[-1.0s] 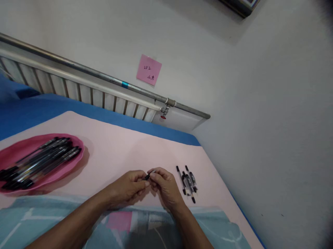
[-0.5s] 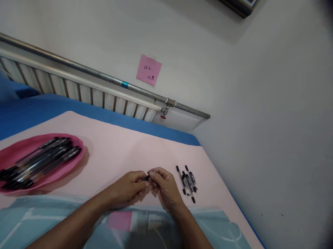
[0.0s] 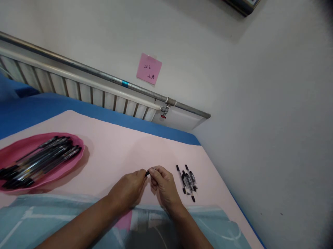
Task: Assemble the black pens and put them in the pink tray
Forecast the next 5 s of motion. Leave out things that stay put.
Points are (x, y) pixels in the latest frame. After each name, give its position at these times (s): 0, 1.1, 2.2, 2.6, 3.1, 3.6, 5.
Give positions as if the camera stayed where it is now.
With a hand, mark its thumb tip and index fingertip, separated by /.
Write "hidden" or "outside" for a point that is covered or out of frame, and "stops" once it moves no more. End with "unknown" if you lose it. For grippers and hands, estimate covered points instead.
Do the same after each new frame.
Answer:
black pen body: (146, 175) (150, 176) (136, 167) (130, 173) (134, 168) (136, 168) (138, 170)
clear and black pen cap: hidden (163, 168) (163, 168) (153, 181) (154, 181) hidden hidden
left hand: (144, 179)/(146, 180) (152, 177)/(150, 186) (140, 158)/(141, 165) (139, 158)/(140, 163) (135, 155)/(138, 156) (133, 153)/(137, 155) (136, 156)/(141, 158)
right hand: (151, 169)/(150, 174) (170, 165)/(168, 164) (167, 164)/(164, 166) (153, 175)/(152, 177) (126, 194)/(128, 189) (135, 182)/(137, 180) (137, 183)/(138, 183)

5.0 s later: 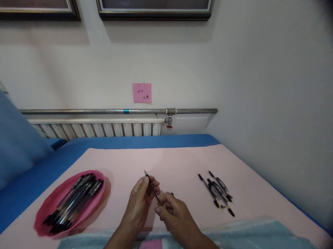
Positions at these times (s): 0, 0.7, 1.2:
black pen body: (155, 192) (145, 197) (158, 207)
clear and black pen cap: hidden (174, 203) (181, 178)
left hand: (148, 178)/(154, 178) (148, 177)/(153, 179) (165, 190)/(169, 193)
right hand: (157, 207)/(159, 207) (175, 196)/(177, 199) (182, 177)/(180, 178)

